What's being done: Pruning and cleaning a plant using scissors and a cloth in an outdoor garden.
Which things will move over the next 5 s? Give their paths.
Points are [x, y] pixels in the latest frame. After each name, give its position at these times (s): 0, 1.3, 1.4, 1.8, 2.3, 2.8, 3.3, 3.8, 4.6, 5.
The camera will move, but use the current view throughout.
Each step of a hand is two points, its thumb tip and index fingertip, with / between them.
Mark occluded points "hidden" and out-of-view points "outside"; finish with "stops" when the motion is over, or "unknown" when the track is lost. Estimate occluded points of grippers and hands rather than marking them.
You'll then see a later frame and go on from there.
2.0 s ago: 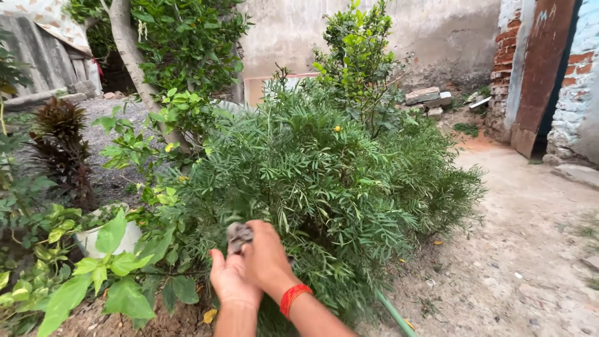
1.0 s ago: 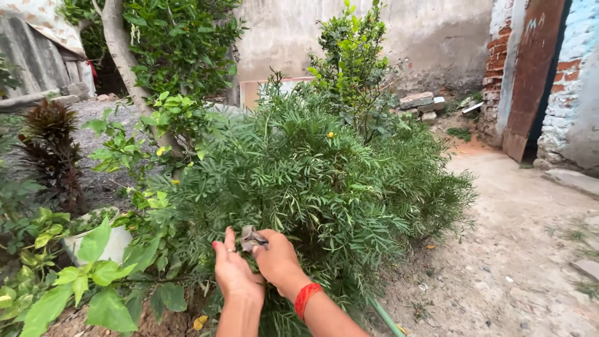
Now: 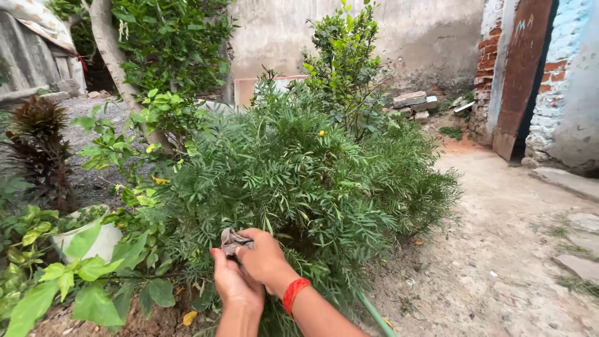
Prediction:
crumpled grey cloth: [234, 243] [269, 208] [250, 231] [225, 237] [230, 223] [222, 227] [227, 241] [256, 199] [215, 232] [234, 239]
left hand: [212, 251]/[235, 235] [217, 236]/[217, 238] [211, 238]/[226, 233] [197, 237]/[229, 224] [193, 229]/[198, 217] [182, 238]/[211, 220] [183, 236]/[214, 221] [190, 224]/[191, 222] [166, 240]/[205, 219] [178, 232]/[213, 218]
right hand: [238, 250]/[239, 236] [253, 223]/[270, 199] [253, 248]/[270, 214] [234, 250]/[225, 241] [242, 236]/[240, 213] [237, 238]/[220, 215] [241, 254]/[233, 231] [267, 216]/[266, 192] [228, 237]/[210, 215] [239, 251]/[233, 230]

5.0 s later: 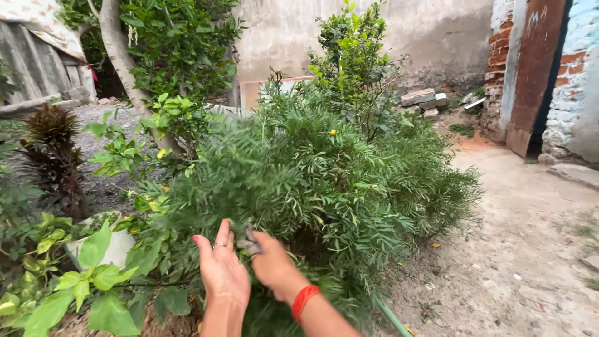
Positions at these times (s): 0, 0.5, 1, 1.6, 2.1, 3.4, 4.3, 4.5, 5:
crumpled grey cloth: [250, 243] [246, 246] [262, 250] [275, 232] [266, 264] [242, 226] [229, 233] [217, 246] [240, 198]
left hand: [193, 237]/[228, 222] [192, 243]/[226, 220] [225, 247]/[240, 235] [215, 250]/[226, 249] [215, 253]/[238, 239] [183, 251]/[182, 250] [163, 254]/[188, 247] [170, 259]/[202, 249] [167, 252]/[199, 234]
right hand: [255, 256]/[249, 234] [255, 244]/[244, 225] [269, 267]/[259, 247] [287, 248]/[277, 226] [266, 267]/[255, 262] [252, 241]/[247, 217] [236, 249]/[229, 226] [222, 258]/[215, 240] [250, 209]/[237, 186]

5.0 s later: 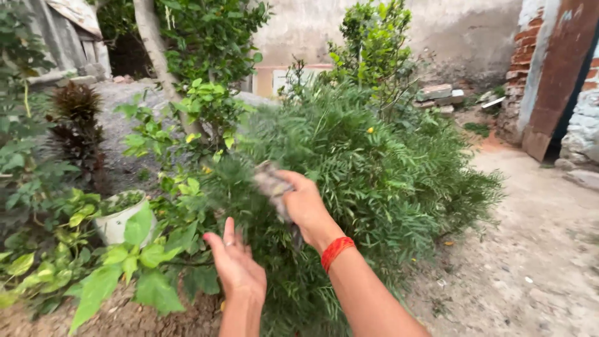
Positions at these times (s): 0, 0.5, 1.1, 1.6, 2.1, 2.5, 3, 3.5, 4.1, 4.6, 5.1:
crumpled grey cloth: [273, 187] [249, 216] [259, 205] [226, 225] [225, 224] [180, 240] [216, 214] [159, 241] [160, 219] [165, 238] [158, 241]
left hand: [204, 236]/[228, 220] [204, 204]/[230, 199] [201, 225]/[230, 216] [181, 215]/[217, 204] [143, 214]/[186, 210] [122, 218]/[175, 209] [135, 221]/[139, 209] [141, 238]/[121, 228] [91, 246]/[95, 236] [140, 238]/[164, 239] [118, 221]/[144, 213]
right hand: [284, 198]/[271, 175] [257, 231]/[244, 206] [267, 218]/[269, 193] [238, 237]/[232, 219] [238, 239]/[239, 214] [184, 249]/[172, 230] [226, 229]/[223, 202] [168, 256]/[167, 230] [170, 238]/[168, 205] [170, 254]/[168, 231] [160, 246]/[159, 222]

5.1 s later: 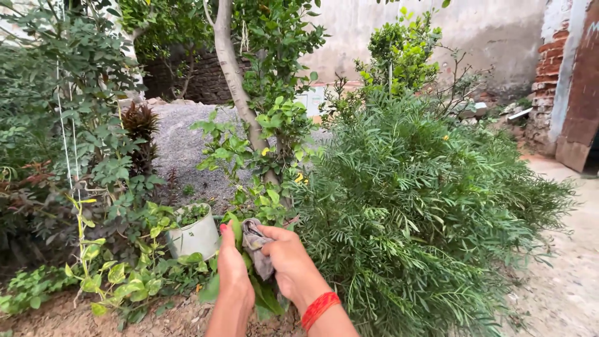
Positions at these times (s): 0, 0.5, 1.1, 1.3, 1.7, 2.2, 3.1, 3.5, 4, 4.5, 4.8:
crumpled grey cloth: [256, 245] [312, 216] [261, 240] [261, 241] [299, 218] [261, 236] [282, 245] [285, 238] [287, 237] [267, 260] [274, 260]
left hand: [222, 226]/[235, 220] [193, 226]/[212, 214] [234, 216]/[253, 218] [227, 209]/[243, 202] [216, 220]/[211, 226] [231, 221]/[246, 211] [232, 219]/[254, 204] [241, 217]/[262, 207] [231, 232]/[239, 230] [241, 248]/[266, 254] [247, 240]/[273, 248]
right hand: [261, 250]/[254, 228] [302, 218]/[318, 211] [258, 249]/[253, 238] [259, 238]/[251, 232] [304, 227]/[304, 205] [265, 247]/[259, 227] [281, 256]/[274, 241] [288, 255]/[285, 235] [298, 246]/[288, 223] [263, 274]/[268, 249] [267, 272]/[261, 259]

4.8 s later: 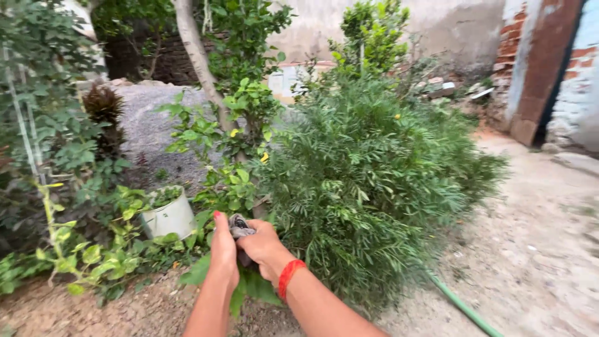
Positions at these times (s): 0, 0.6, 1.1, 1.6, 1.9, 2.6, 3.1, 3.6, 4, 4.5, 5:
crumpled grey cloth: [241, 230] [255, 203] [228, 227] [244, 206] [234, 224] [234, 206] [217, 225] [237, 212] [224, 219] [254, 188] [233, 221]
left hand: [217, 214]/[242, 221] [206, 208]/[207, 211] [203, 208]/[234, 216] [223, 239]/[190, 241] [232, 241]/[222, 234] [177, 248]/[200, 246] [195, 212]/[216, 213] [195, 225]/[219, 223] [208, 209]/[230, 209] [195, 208]/[181, 209] [212, 202]/[218, 199]
right hand: [235, 241]/[230, 230] [254, 213]/[263, 207] [228, 235]/[223, 216] [251, 223]/[246, 199] [237, 229]/[231, 219] [242, 225]/[235, 197] [225, 230]/[217, 218] [246, 224]/[241, 203] [227, 229]/[217, 215] [258, 205]/[257, 182] [231, 223]/[218, 213]

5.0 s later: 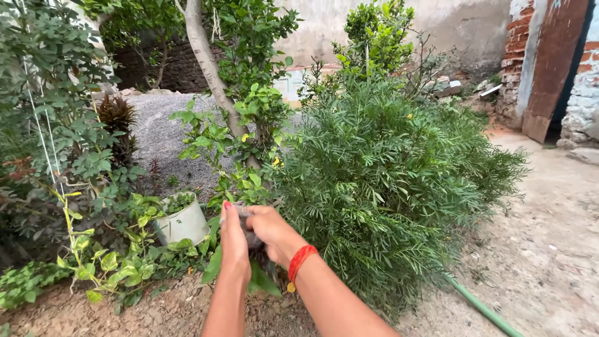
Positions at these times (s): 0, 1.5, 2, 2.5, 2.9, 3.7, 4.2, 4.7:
crumpled grey cloth: [247, 223] [273, 195] [248, 223] [249, 200] [222, 224] [220, 219] [226, 239] [226, 210]
left hand: [226, 204]/[231, 201] [192, 205]/[183, 200] [224, 207]/[235, 202] [145, 226]/[166, 213] [189, 238]/[227, 234] [180, 244]/[224, 227] [201, 244]/[235, 226] [192, 248]/[233, 228]
right hand: [245, 224]/[232, 215] [274, 200]/[269, 187] [249, 229]/[239, 219] [264, 191]/[260, 190] [234, 228]/[224, 217] [220, 232]/[219, 210] [221, 246]/[217, 227] [238, 225]/[225, 201]

